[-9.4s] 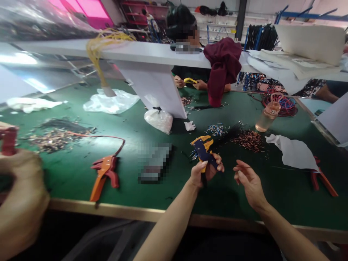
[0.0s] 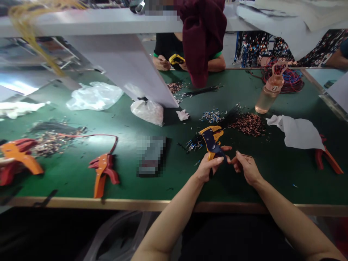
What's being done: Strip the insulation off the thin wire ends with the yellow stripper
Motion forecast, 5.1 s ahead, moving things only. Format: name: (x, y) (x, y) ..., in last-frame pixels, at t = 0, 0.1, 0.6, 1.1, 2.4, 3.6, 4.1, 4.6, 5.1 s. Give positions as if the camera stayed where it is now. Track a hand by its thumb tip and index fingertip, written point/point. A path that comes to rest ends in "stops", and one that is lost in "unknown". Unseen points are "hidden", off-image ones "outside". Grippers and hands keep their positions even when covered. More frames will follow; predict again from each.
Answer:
yellow and navy wire stripper: (212, 141) (210, 141) (220, 146) (224, 150) (207, 140) (222, 147) (221, 148) (218, 146) (218, 146)
thin black wire: (254, 160) (254, 164) (253, 154) (261, 159) (262, 164) (271, 161) (267, 159) stops
left hand: (223, 159)/(228, 150) (221, 158)/(227, 151) (225, 169)/(232, 162) (229, 173)/(235, 164) (219, 157)/(223, 148) (231, 166)/(230, 156) (232, 164)/(229, 162) (229, 158)/(222, 165) (229, 164)/(230, 155)
right hand: (236, 151)/(232, 165) (241, 151)/(237, 175) (235, 152)/(232, 154) (237, 150)/(240, 158) (237, 154)/(234, 155) (240, 152)/(238, 156) (240, 152)/(237, 157) (240, 153)/(238, 157) (242, 150)/(241, 155)

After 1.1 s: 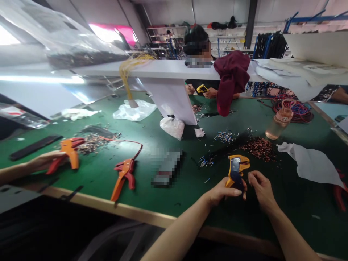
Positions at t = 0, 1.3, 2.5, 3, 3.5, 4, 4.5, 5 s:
yellow and navy wire stripper: (236, 170) (221, 159) (233, 168) (232, 169) (229, 166) (230, 166) (233, 168) (232, 168)
thin black wire: (272, 186) (273, 191) (283, 189) (279, 186) stops
left hand: (240, 195)/(245, 188) (231, 177)/(234, 169) (241, 189)/(240, 178) (242, 187)/(239, 184) (240, 179)/(232, 186) (240, 186)/(240, 177) (242, 189)/(242, 180) (242, 187)/(240, 183)
right hand: (248, 172)/(250, 182) (247, 176)/(244, 177) (251, 175)/(248, 180) (251, 175)/(248, 180) (251, 176)/(248, 180) stops

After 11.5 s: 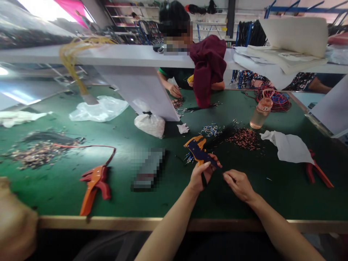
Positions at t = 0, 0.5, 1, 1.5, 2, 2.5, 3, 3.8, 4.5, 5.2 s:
yellow and navy wire stripper: (198, 151) (205, 154) (217, 159) (222, 161) (222, 162) (219, 162) (220, 162) (216, 157) (225, 167) (223, 165)
thin black wire: (241, 174) (253, 175) (263, 173) (262, 174) (262, 175) (262, 175) (261, 174) (259, 167) (259, 166) (258, 164)
left hand: (209, 163)/(211, 158) (216, 169)/(221, 162) (225, 178)/(230, 168) (229, 181)/(232, 172) (228, 181)/(230, 172) (229, 178)/(227, 175) (230, 176)/(223, 181) (218, 172)/(228, 167) (226, 188)/(234, 181) (229, 183)/(228, 183)
right hand: (224, 175)/(221, 179) (231, 167)/(228, 170) (240, 162)/(238, 167) (238, 164)/(235, 170) (237, 165)/(234, 171) (237, 165)/(235, 172) (236, 165)/(235, 173) (241, 160)/(240, 164) (244, 158)/(243, 163) (242, 159)/(241, 166)

